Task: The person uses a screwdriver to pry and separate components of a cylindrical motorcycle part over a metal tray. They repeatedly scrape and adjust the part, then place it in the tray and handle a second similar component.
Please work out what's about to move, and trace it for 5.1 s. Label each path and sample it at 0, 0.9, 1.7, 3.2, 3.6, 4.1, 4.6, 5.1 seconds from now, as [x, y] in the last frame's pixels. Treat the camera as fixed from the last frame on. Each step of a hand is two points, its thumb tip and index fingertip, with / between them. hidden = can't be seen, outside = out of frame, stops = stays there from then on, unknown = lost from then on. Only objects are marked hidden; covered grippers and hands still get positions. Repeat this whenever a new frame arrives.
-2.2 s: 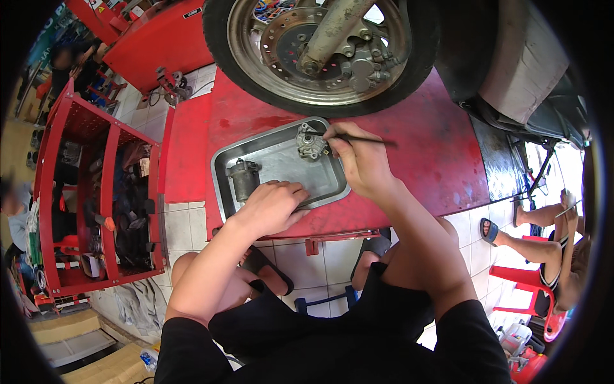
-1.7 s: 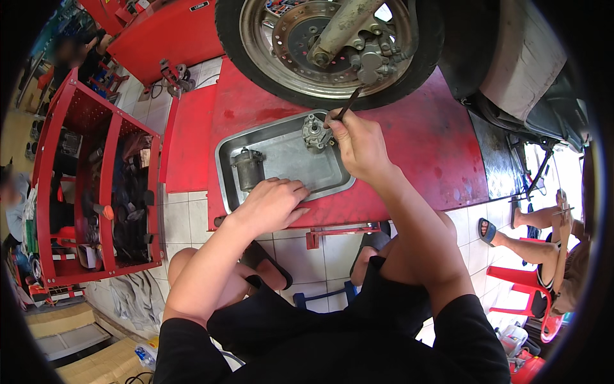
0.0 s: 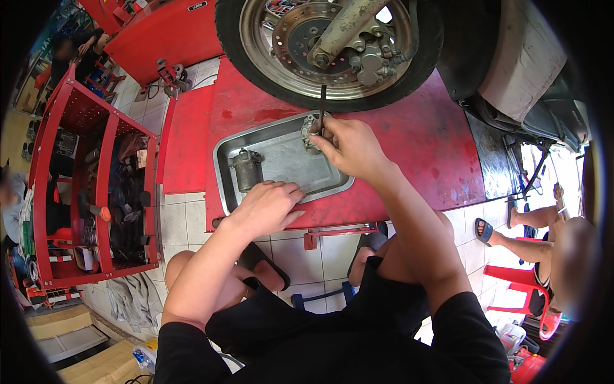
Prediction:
long black screwdriver: [322, 112] [327, 106] [353, 85] [492, 210] [440, 184] [332, 200] [317, 215] [322, 202]
right hand: [315, 141]/[323, 134] [316, 139]/[325, 129] [339, 109]/[348, 115] [488, 208]/[484, 201] [436, 209]/[433, 173] [343, 206]/[324, 195] [325, 226]/[311, 222] [326, 209]/[316, 195]

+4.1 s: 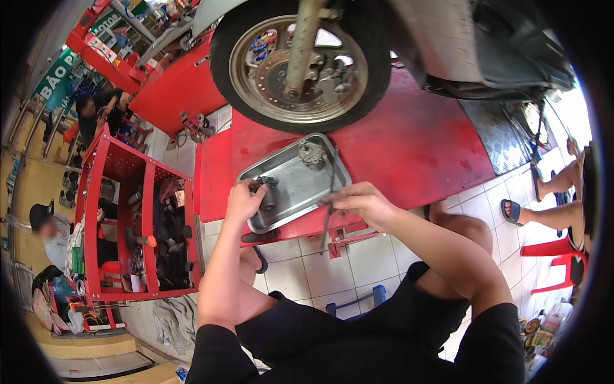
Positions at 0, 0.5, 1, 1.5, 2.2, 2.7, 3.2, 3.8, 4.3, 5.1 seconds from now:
long black screwdriver: [329, 203] [323, 219] [327, 208] [326, 202] [306, 207] [303, 207] [301, 218] [305, 206] [314, 218] [310, 224]
dark cylindrical starter motor body: [265, 194] [270, 193] [270, 197] [274, 201] [269, 201] [273, 202] [271, 202] [274, 202] [282, 204] [285, 204]
left hand: [263, 189]/[252, 185] [278, 197]/[253, 189] [272, 195]/[269, 180] [259, 180]/[275, 182] [257, 179]/[265, 184] [259, 179]/[267, 184] [259, 181]/[264, 184] [263, 181]/[269, 184] [277, 182]/[280, 187] [282, 181]/[286, 187]
right hand: [338, 206]/[323, 200] [330, 227]/[320, 226] [329, 213]/[322, 203] [324, 211]/[321, 211] [320, 211]/[317, 218] [319, 212]/[319, 220] [305, 211]/[305, 225] [312, 209]/[314, 212] [320, 234]/[319, 235] [314, 233]/[306, 235]

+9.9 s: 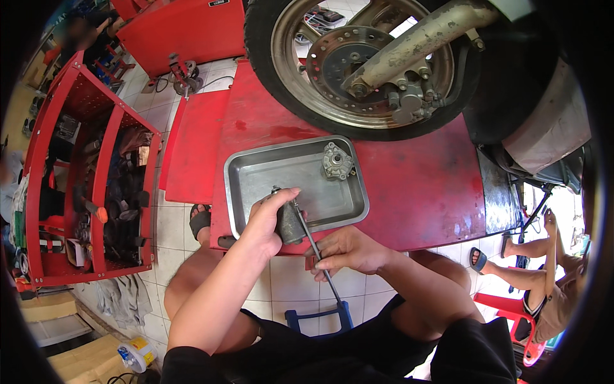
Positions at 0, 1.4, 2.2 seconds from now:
long black screwdriver: [317, 252] [307, 228] [336, 221]
dark cylindrical starter motor body: [289, 220] [266, 214] [285, 226]
left hand: [294, 188]/[294, 195] [279, 190]/[265, 184] [298, 202]/[288, 197]
right hand: [318, 265]/[308, 260] [308, 229]/[303, 233] [309, 226]/[308, 220]

